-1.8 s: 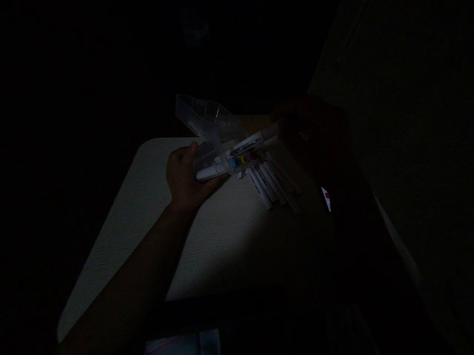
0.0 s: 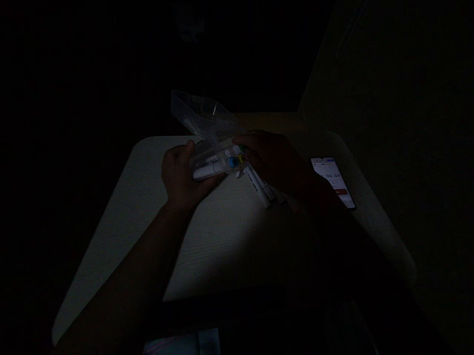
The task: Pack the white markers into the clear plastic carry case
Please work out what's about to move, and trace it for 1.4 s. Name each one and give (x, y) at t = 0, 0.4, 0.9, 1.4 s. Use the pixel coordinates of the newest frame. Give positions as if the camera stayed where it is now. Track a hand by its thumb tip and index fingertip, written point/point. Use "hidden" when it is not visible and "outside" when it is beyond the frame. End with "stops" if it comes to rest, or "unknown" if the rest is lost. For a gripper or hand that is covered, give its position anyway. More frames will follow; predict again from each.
right hand: (249, 150)/(229, 145) (270, 141)/(263, 131) (270, 156)/(275, 148) (273, 158)/(276, 160)

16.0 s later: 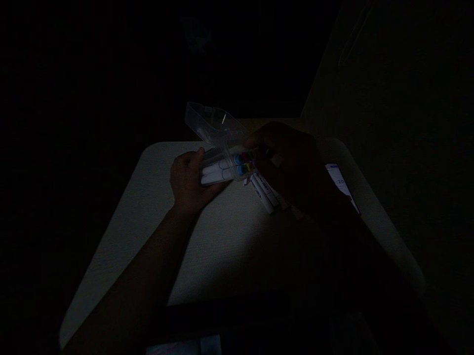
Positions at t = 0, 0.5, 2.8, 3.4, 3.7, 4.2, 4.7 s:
white marker with orange cap: (286, 195) (286, 195) hidden hidden hidden (256, 142) (240, 150)
right hand: (256, 151)/(240, 150) (277, 136)/(264, 142) unknown

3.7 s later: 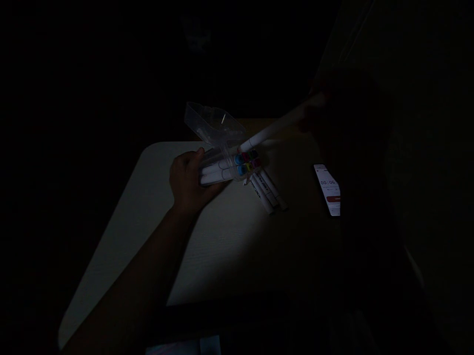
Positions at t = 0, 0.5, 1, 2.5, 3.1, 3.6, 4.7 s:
white marker with orange cap: hidden (255, 142) (239, 150) (231, 153) stops
white marker with purple cap: (274, 189) (274, 189) (274, 189) (274, 189) (274, 189) (278, 182) (282, 160)

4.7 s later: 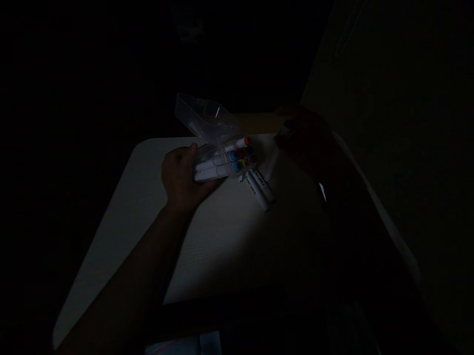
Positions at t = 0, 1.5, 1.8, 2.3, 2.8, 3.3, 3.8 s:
white marker with purple cap: (277, 153) hidden (270, 112) (234, 142) (225, 149) (224, 149) (221, 149)

